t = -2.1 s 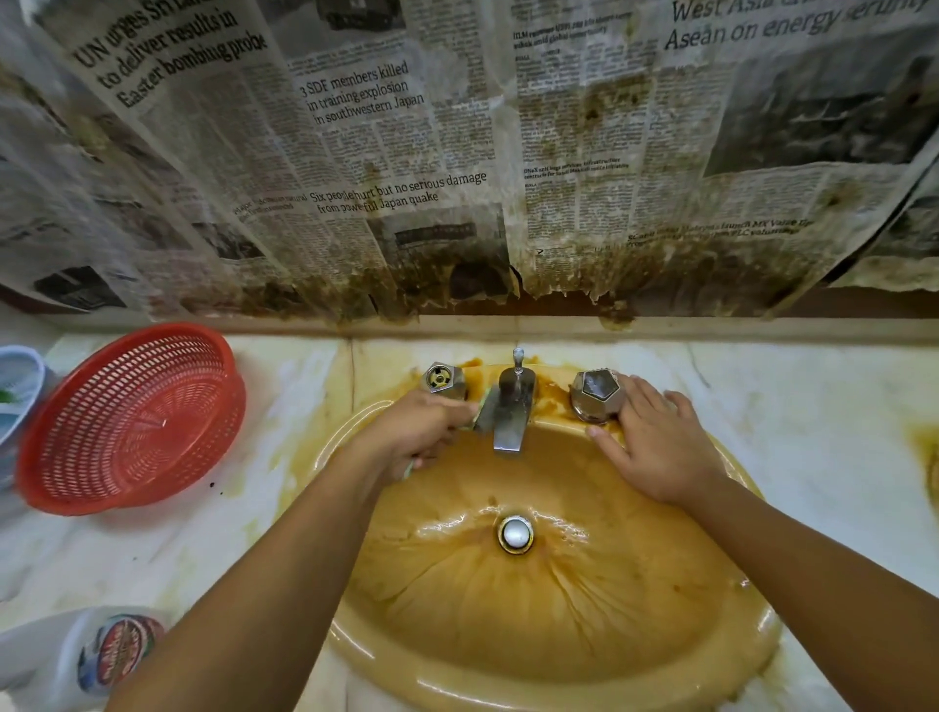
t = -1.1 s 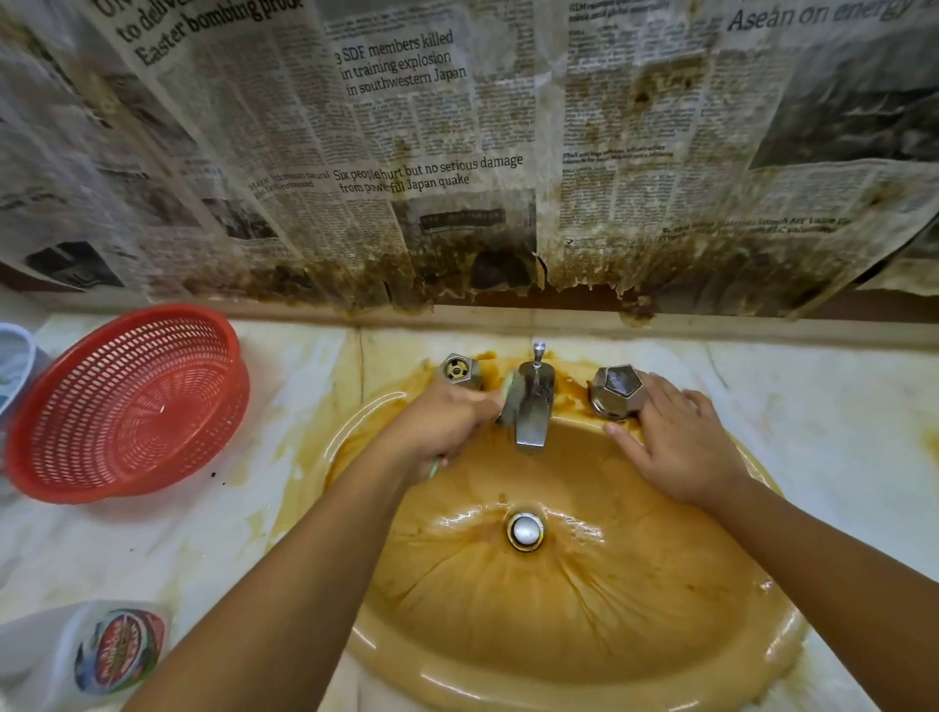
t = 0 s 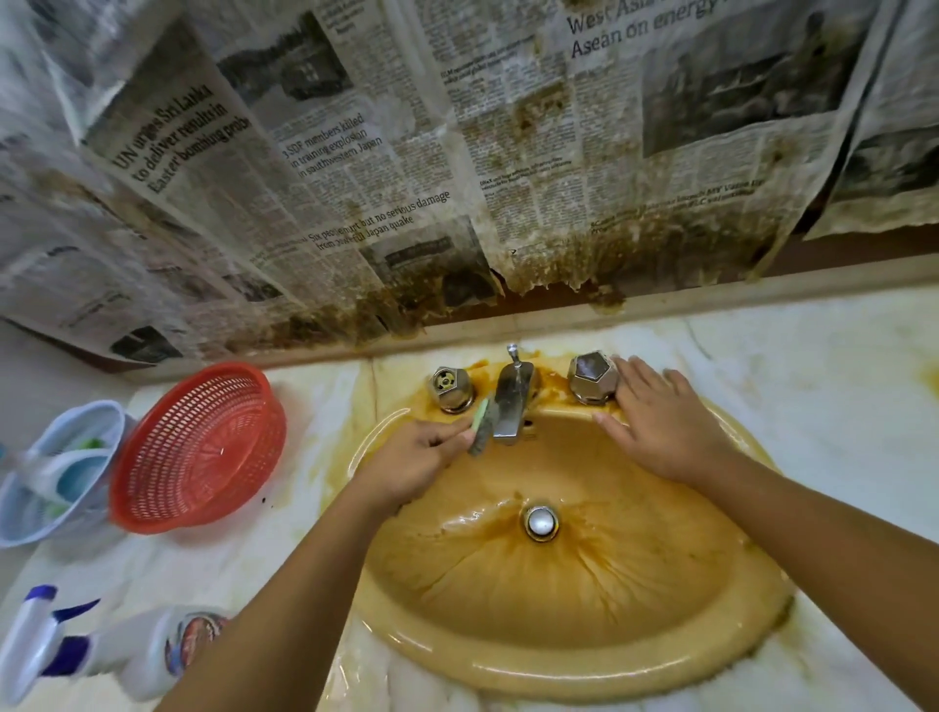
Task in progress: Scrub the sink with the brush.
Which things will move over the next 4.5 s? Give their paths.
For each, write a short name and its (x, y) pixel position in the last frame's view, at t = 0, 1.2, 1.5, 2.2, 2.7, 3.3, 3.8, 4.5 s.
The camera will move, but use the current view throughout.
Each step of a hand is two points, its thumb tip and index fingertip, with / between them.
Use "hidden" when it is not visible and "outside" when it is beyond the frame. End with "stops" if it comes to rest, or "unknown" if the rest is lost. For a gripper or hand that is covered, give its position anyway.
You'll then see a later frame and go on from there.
green-handled scrub brush: (475, 430) (545, 395) (545, 382) (545, 388) (546, 401) (556, 407) (500, 385) (532, 382)
left hand: (473, 426)/(490, 423) (494, 424)/(515, 414) (436, 397)/(447, 388) (437, 412)/(441, 400) (440, 409)/(441, 391) (441, 412)/(434, 375) stops
right hand: (602, 409)/(611, 367) (560, 402)/(548, 385) (557, 393)/(556, 412) (578, 403)/(567, 394) (574, 431)/(569, 413) (558, 412)/(570, 410) (504, 388)/(519, 394) (530, 380)/(543, 388)

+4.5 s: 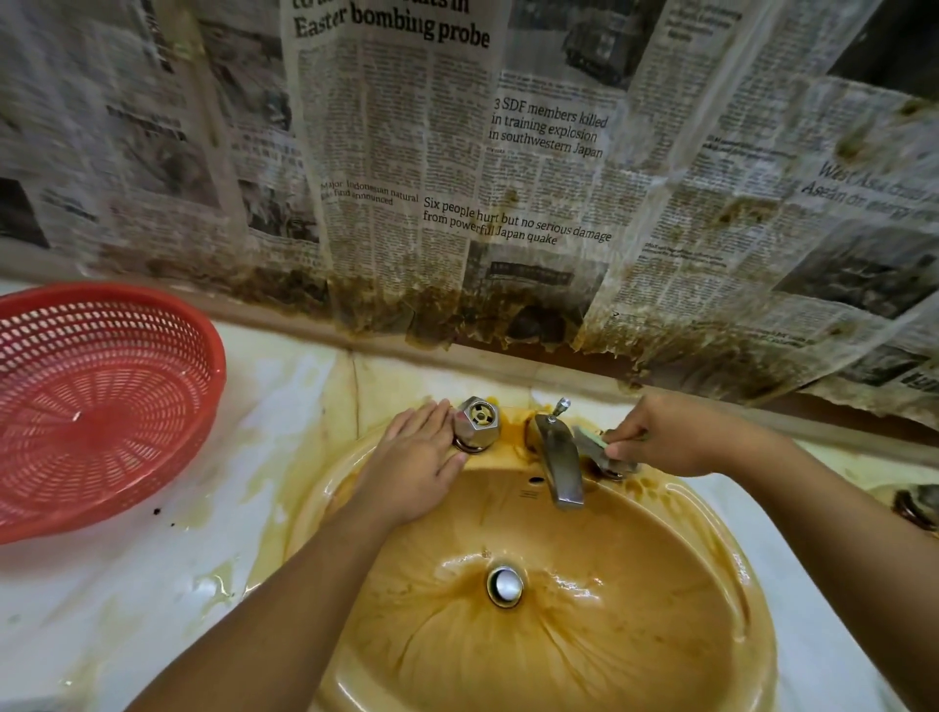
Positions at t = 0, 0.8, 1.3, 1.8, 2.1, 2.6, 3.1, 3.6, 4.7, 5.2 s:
green-handled scrub brush: (602, 449) (568, 418) (583, 457) (592, 428) (538, 423) (510, 437) (547, 462) (641, 488) (632, 508) (674, 456)
left hand: (463, 447)/(453, 400) (468, 446)/(460, 402) (471, 447)/(462, 402) (467, 446)/(460, 405) (468, 445)/(459, 400) (467, 446)/(459, 403) (437, 448)/(441, 426) (613, 513)/(621, 534) (634, 512)/(628, 503) (674, 455)/(649, 456)
right hand: (607, 448)/(608, 458) (575, 422)/(579, 434) (594, 467)/(595, 468) (600, 445)/(609, 455) (541, 433)/(546, 426) (521, 439)/(531, 428) (546, 469)/(555, 476) (648, 504)/(640, 513) (690, 510)/(669, 487) (680, 507)/(656, 461)

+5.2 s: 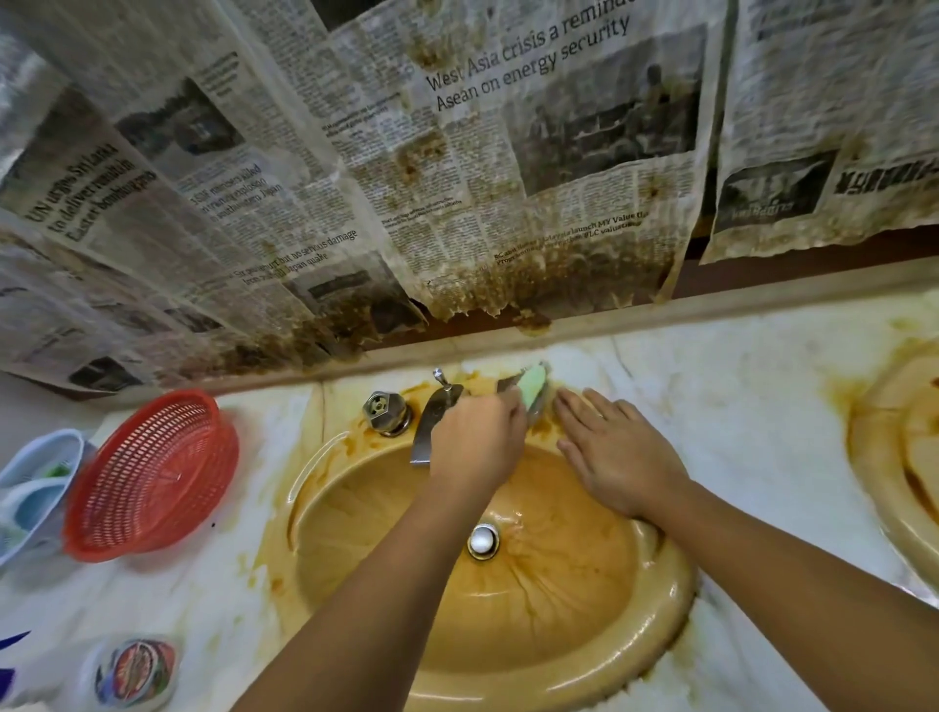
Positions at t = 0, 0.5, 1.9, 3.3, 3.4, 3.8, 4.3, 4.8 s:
green-handled scrub brush: (528, 392) (494, 392) (500, 375) (483, 390) (486, 414) (496, 417) (532, 429) (551, 414)
left hand: (513, 393)/(510, 398) (487, 403)/(494, 416) (482, 372)/(486, 392) (469, 400)/(468, 409) (473, 410)/(467, 408) (461, 442)/(475, 436) (513, 460)/(516, 437) (541, 444)/(541, 422)
right hand: (564, 438)/(559, 396) (563, 438)/(557, 394) (554, 438)/(551, 394) (546, 436)/(546, 387) (546, 437)/(547, 388) (556, 434)/(550, 389) (604, 455)/(596, 408) (615, 449)/(611, 405)

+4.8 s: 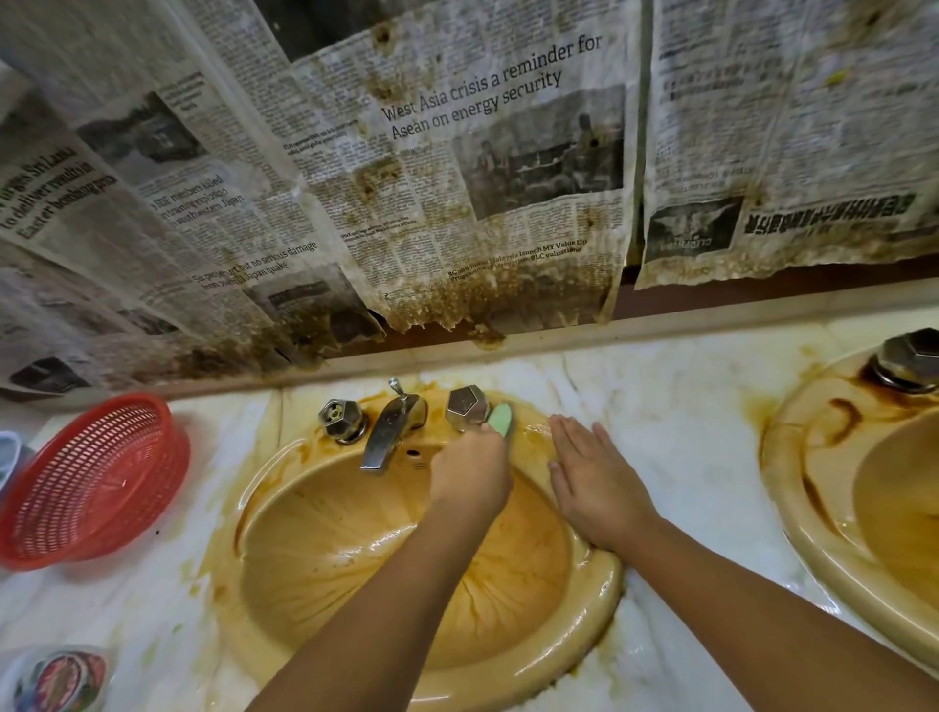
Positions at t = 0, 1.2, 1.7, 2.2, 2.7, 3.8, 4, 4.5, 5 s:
green-handled scrub brush: (497, 424) (502, 431) (497, 426) (453, 381) (448, 378) (430, 389) (428, 406) (455, 398) (495, 435)
left hand: (487, 452)/(489, 432) (484, 455)/(486, 413) (483, 447)/(482, 407) (435, 388)/(445, 402) (437, 383)/(442, 393) (419, 399)/(409, 421) (414, 414)/(422, 432) (452, 412)/(457, 413) (517, 476)/(505, 430)
right hand: (555, 459)/(555, 417) (564, 457)/(558, 412) (545, 445)/(544, 405) (525, 434)/(520, 395) (522, 441)/(524, 400) (493, 456)/(522, 399) (496, 453)/(522, 400) (508, 442)/(515, 403) (504, 417)/(496, 411)

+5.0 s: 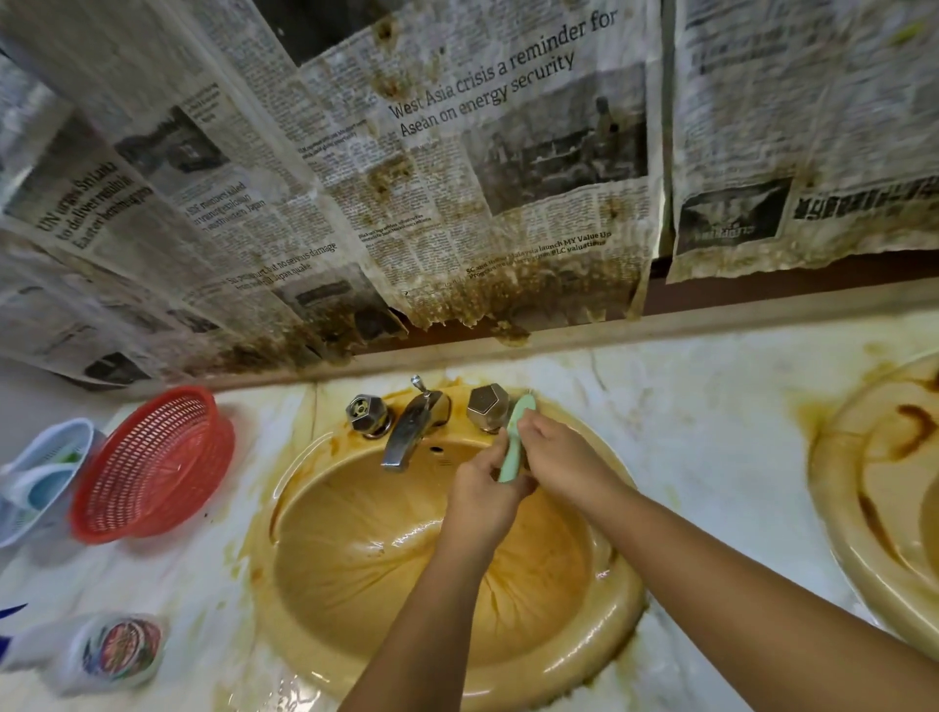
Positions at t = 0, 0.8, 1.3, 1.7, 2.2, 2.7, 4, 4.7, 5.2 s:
green-handled scrub brush: (515, 436) (524, 398) (502, 416) (526, 414) (523, 432) (486, 501) (222, 709) (220, 678) (209, 677)
left hand: (535, 480)/(524, 431) (480, 479)/(480, 460) (481, 459)/(461, 410) (487, 490)/(462, 428) (471, 500)/(455, 440) (440, 495)/(473, 504) (166, 691)/(174, 705) outside (97, 675)/(63, 660)
right hand: (524, 417)/(518, 410) (524, 407)/(518, 389) (503, 431)/(500, 399) (516, 431)/(522, 406) (506, 455)/(514, 429) (472, 519)/(456, 534) (183, 711)/(202, 662) (176, 658)/(200, 629) (155, 664)/(190, 630)

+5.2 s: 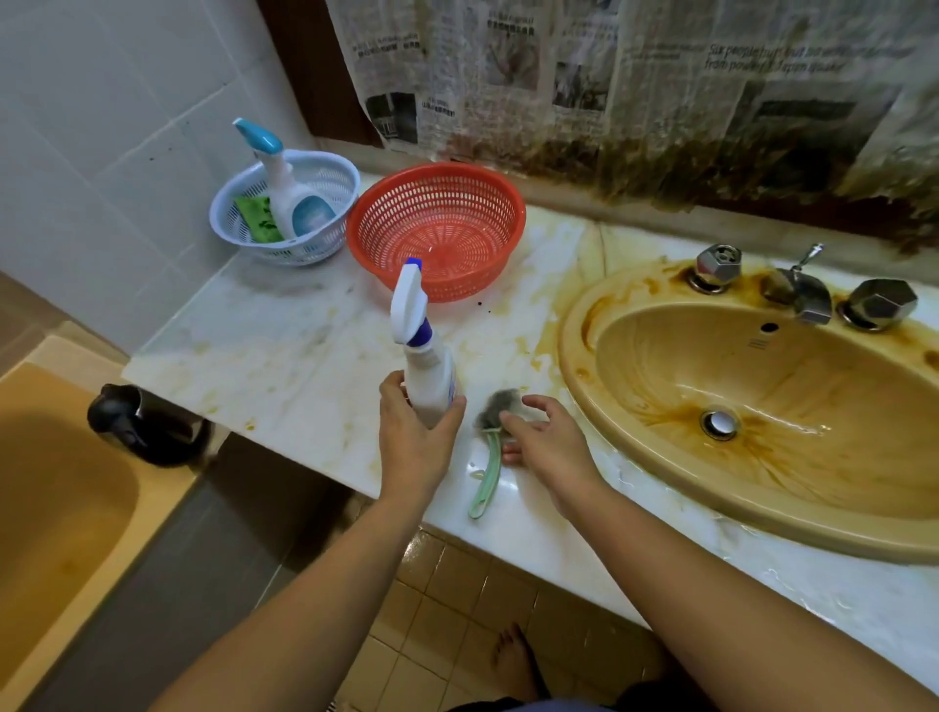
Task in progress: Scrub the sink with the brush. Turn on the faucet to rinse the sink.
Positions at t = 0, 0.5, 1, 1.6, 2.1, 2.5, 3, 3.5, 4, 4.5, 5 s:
green-handled scrub brush: (493, 448) (483, 452) (480, 423) stops
white spray bottle with blue nozzle: (425, 367) (447, 371) stops
left hand: (466, 399)/(413, 374) (473, 412)/(438, 381) (512, 458)/(518, 437) (777, 423)/(765, 387) (715, 314)/(701, 287) (704, 307)/(680, 262) (701, 305)/(683, 263) (697, 308)/(679, 264) (660, 318)/(668, 272) (606, 348)/(625, 302) (635, 341)/(630, 298)
right hand: (505, 412)/(521, 397) (503, 426)/(509, 405) (563, 447)/(555, 431) (844, 445)/(823, 416) (905, 340)/(899, 328) (860, 290)/(895, 301) (884, 319)/(862, 285) (862, 291)/(887, 286) (860, 330)/(846, 294) (772, 355)/(740, 350) (767, 361)/(729, 356)

